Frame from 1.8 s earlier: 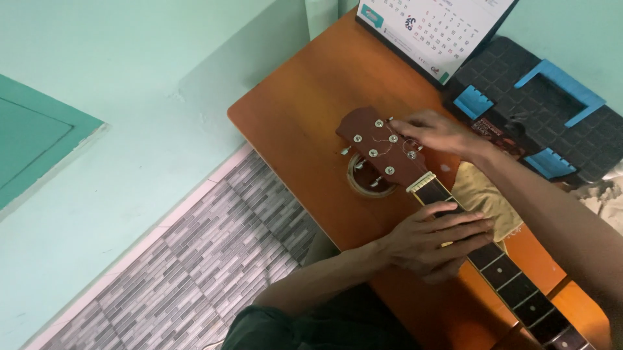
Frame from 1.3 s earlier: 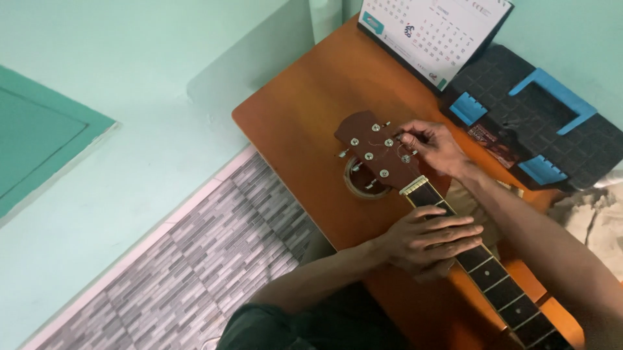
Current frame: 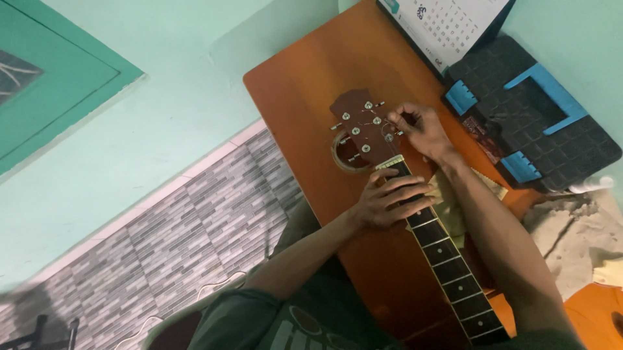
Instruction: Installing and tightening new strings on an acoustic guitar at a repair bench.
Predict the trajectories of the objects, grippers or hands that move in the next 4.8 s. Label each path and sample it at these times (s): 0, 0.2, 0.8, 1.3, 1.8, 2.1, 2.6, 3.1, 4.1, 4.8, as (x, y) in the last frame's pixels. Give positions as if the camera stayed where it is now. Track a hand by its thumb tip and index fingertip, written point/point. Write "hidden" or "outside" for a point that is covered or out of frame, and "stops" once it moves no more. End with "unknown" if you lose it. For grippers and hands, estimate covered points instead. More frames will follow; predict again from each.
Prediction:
left hand: (421, 212)/(436, 201) (417, 216)/(438, 201) (422, 208)/(439, 203) (425, 189)/(423, 190) (417, 198)/(414, 192) (418, 197)/(424, 193) (427, 190)/(399, 208) (430, 196)/(422, 195) (422, 195)/(421, 194) (416, 189)/(424, 194)
right hand: (387, 115)/(390, 118) (388, 110)/(386, 122) (386, 124)/(382, 112) (386, 127)/(383, 113) (386, 123)/(382, 112) (386, 114)/(392, 128) (388, 128)/(385, 112) (384, 114)/(389, 127) (388, 111)/(395, 132) (388, 109)/(390, 127)

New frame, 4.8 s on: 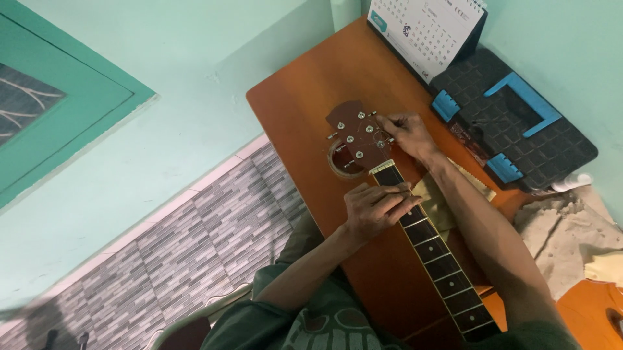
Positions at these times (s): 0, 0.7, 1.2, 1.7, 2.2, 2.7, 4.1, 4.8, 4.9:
left hand: (406, 192)/(412, 195) (414, 197)/(406, 199) (410, 196)/(407, 196) (411, 196)/(412, 191) (414, 200)/(410, 188) (412, 198)/(409, 189) (409, 188)/(403, 171) stops
right hand: (379, 120)/(383, 136) (380, 121)/(388, 137) (379, 132)/(377, 121) (376, 121)/(384, 141) (381, 132)/(379, 122) (379, 132)/(384, 122) (378, 120)/(382, 132) (377, 127)/(378, 129) (377, 122)/(381, 136)

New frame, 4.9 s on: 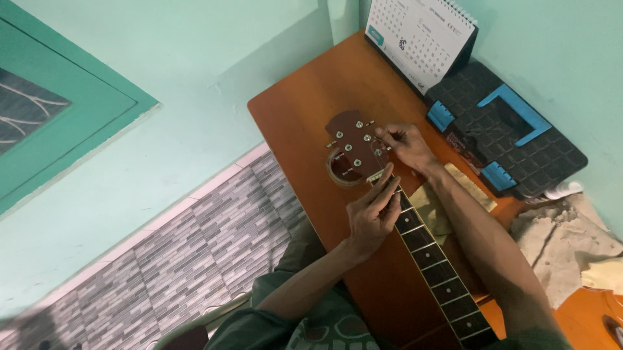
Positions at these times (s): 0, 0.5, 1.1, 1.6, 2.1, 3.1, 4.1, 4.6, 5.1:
left hand: (396, 192)/(401, 179) (400, 193)/(406, 175) (398, 196)/(394, 173) (399, 193)/(402, 170) (398, 193)/(401, 172) (414, 203)/(400, 195) (411, 200)/(407, 179) (408, 201)/(408, 190) (408, 199)/(408, 190)
right hand: (375, 131)/(379, 144) (378, 144)/(373, 130) (376, 132)/(377, 142) (376, 130)/(377, 141) (376, 135)/(376, 139) (379, 133)/(383, 148) (377, 145)/(374, 130) (379, 143)/(376, 125) (381, 129)/(381, 142)

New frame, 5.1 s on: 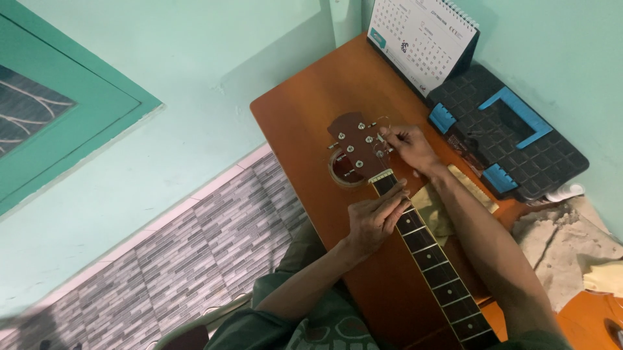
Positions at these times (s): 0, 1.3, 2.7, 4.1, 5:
left hand: (409, 199)/(410, 191) (405, 199)/(409, 194) (332, 165)/(335, 160) (375, 151)/(375, 129) (376, 151)/(374, 135)
right hand: (383, 130)/(383, 144) (383, 140)/(374, 130) (380, 132)/(384, 147) (387, 146)/(391, 147) (379, 155)/(378, 146)

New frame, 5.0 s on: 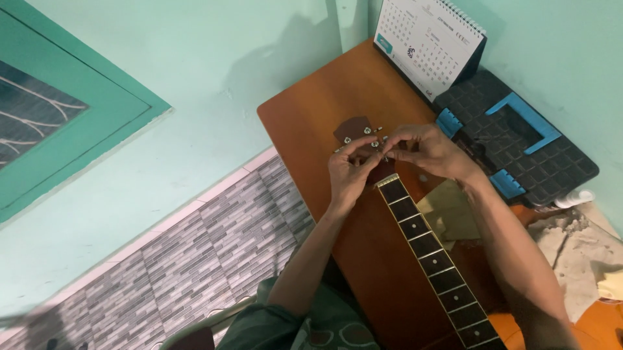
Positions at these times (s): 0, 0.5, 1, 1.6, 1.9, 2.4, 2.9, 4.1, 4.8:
left hand: (381, 155)/(379, 139) (381, 156)/(377, 137) (381, 155)/(376, 139) (381, 154)/(377, 140) (380, 150)/(378, 137) (381, 151)/(377, 136) (383, 154)/(377, 138) (381, 155)/(377, 142) (381, 157)/(384, 154)
right hand: (385, 160)/(383, 151) (390, 150)/(387, 143) (393, 141)/(385, 136) (392, 153)/(379, 136) (385, 154)/(380, 128) (391, 144)/(394, 134) (394, 154)/(387, 139) (387, 160)/(384, 151) (390, 155)/(389, 148)

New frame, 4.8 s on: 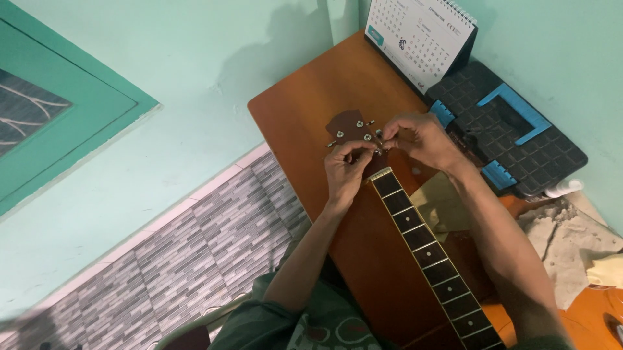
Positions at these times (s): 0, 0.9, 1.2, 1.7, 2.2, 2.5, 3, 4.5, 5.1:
left hand: (374, 150)/(376, 146) (374, 148)/(368, 130) (371, 146)/(362, 130) (373, 146)/(367, 133) (372, 148)/(365, 134) (375, 148)/(368, 134) stops
right hand: (383, 148)/(381, 140) (379, 150)/(378, 140) (377, 142)/(371, 122) (374, 150)/(372, 139) (377, 146)/(376, 126) (377, 146)/(375, 124) (381, 145)/(381, 131) (373, 141)/(368, 122) (380, 136)/(382, 113)

